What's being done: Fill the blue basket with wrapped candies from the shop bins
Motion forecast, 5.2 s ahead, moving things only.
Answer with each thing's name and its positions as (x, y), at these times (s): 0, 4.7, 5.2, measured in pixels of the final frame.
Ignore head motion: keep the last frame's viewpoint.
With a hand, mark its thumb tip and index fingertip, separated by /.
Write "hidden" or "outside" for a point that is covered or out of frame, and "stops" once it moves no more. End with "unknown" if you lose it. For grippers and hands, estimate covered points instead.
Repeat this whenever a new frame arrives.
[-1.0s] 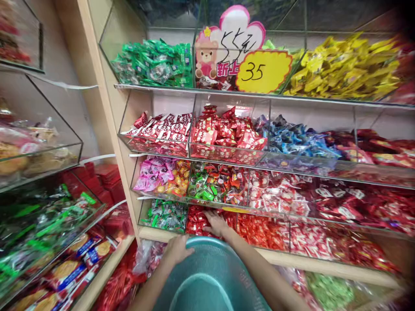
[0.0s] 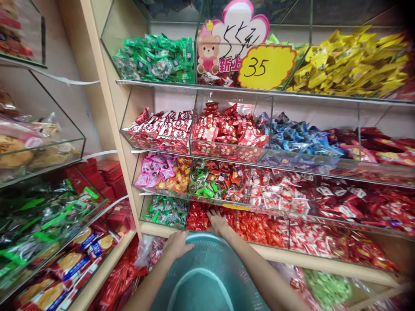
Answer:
blue plastic basket: (206, 280) (207, 292) (208, 292)
right hand: (205, 232)/(205, 213) outside outside

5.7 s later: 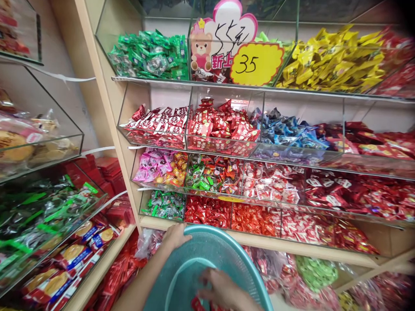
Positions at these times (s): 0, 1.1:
handful of red wrapped candies: (198, 304) (207, 298)
right hand: (200, 296)/(200, 287) (215, 213)/(212, 208)

